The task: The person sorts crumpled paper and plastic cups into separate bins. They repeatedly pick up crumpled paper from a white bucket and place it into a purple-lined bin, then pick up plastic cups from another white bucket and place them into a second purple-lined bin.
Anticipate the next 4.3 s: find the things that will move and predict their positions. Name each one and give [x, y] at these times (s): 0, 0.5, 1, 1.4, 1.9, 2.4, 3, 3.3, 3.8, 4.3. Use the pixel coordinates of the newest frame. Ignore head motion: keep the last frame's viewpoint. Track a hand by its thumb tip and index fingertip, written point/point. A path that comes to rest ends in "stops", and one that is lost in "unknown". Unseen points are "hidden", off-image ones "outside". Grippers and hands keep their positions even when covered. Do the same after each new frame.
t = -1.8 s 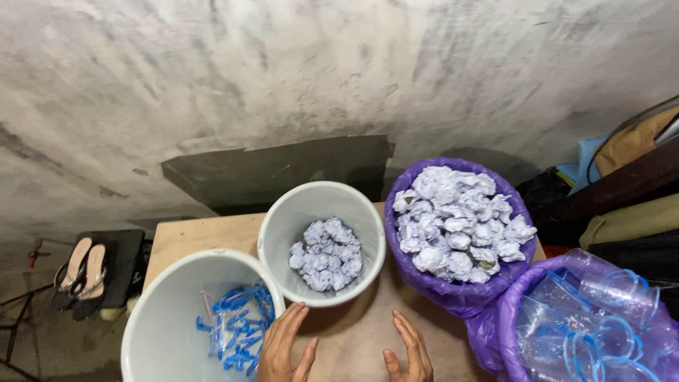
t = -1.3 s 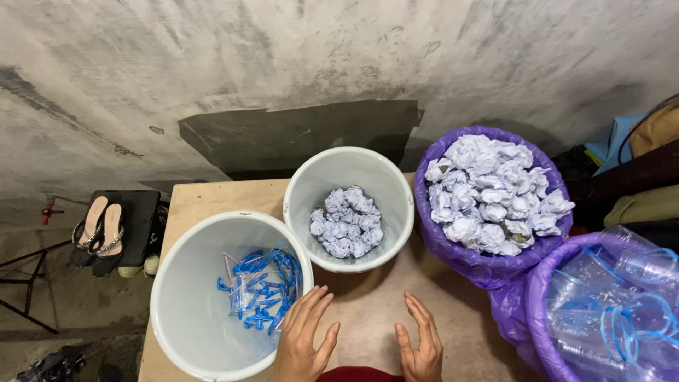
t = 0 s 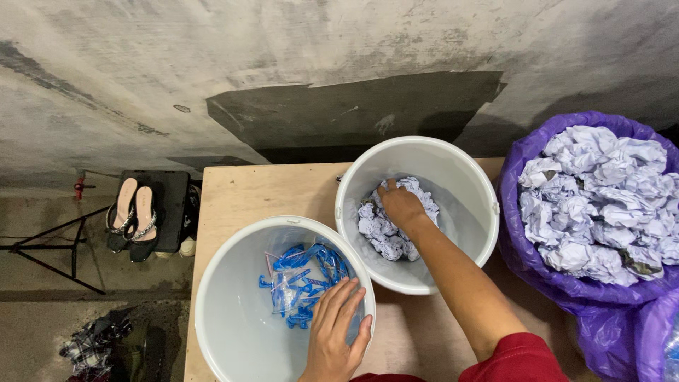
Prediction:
crumpled white paper ball: hidden hidden [476, 247] [485, 328] [501, 338] [507, 343] [511, 369] [518, 377] [552, 376] [594, 345]
crumpled paper ball with dark marks: hidden hidden hidden hidden hidden hidden [398, 313] [396, 336] [459, 357] [488, 348]
left hand: [367, 318]/[360, 288] [374, 300]/[368, 270] [401, 247]/[404, 221] [411, 228]/[419, 217] [403, 226]/[406, 222] [416, 232]/[418, 214] [416, 343]/[419, 307] [408, 365]/[415, 335] outside/[490, 367] outside/[529, 358]
right hand: [393, 206]/[383, 192] [387, 210]/[384, 190] [480, 266]/[492, 233] [475, 342]/[507, 320] [494, 350]/[529, 333] [501, 359]/[539, 343] outside/[548, 379] outside outside [605, 379]/[658, 370]

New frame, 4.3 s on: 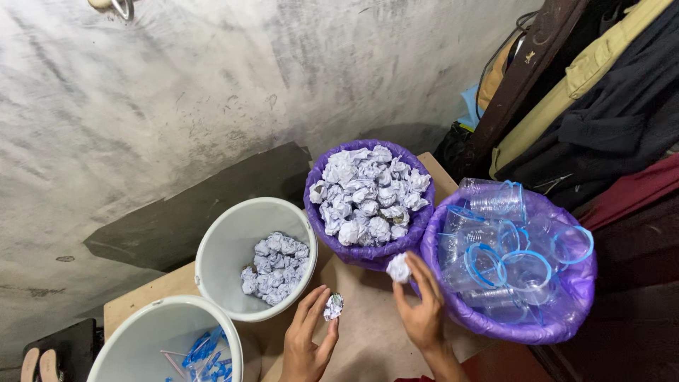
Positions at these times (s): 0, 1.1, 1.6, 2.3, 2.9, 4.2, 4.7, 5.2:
crumpled white paper ball: [399, 268] [404, 170] stops
crumpled paper ball with dark marks: [333, 307] [324, 254] [332, 186] stops
left hand: [334, 321]/[327, 290] [324, 266]/[317, 238] [332, 193]/[324, 173] [321, 212]/[310, 189] [265, 325]/[252, 304] [237, 307]/[225, 286] [241, 306]/[230, 285] [233, 301]/[222, 281]
right hand: [397, 284]/[408, 259] [401, 175]/[413, 160] [389, 250]/[390, 235] [383, 269]/[383, 254] [333, 321]/[330, 300] [269, 245]/[262, 234] [283, 240]/[283, 237] [275, 236]/[269, 231]

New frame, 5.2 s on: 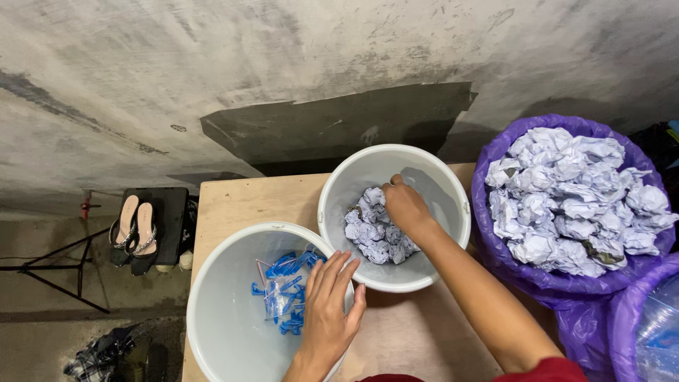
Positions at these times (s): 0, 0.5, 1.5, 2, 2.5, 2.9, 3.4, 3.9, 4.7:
crumpled white paper ball: hidden [465, 283] [499, 359] [496, 358] [488, 364] [472, 362] [485, 360] [567, 284] [575, 286]
crumpled white paper ball: hidden hidden hidden hidden [407, 245] [344, 314] [378, 332] [381, 335] [415, 337]
left hand: [361, 289]/[355, 260] [405, 259]/[410, 234] [399, 247]/[407, 236] [404, 249]/[412, 236] [400, 262]/[404, 233] [341, 333]/[334, 300] [371, 351]/[369, 317] [375, 353]/[373, 321] [407, 355]/[406, 317]
right hand: [394, 203]/[388, 193] [452, 298]/[476, 270] [482, 375]/[515, 356] [481, 373]/[511, 354] [474, 381]/[504, 361] outside/[487, 359] [475, 380]/[497, 357] [551, 298]/[593, 284] [553, 286]/[600, 268]

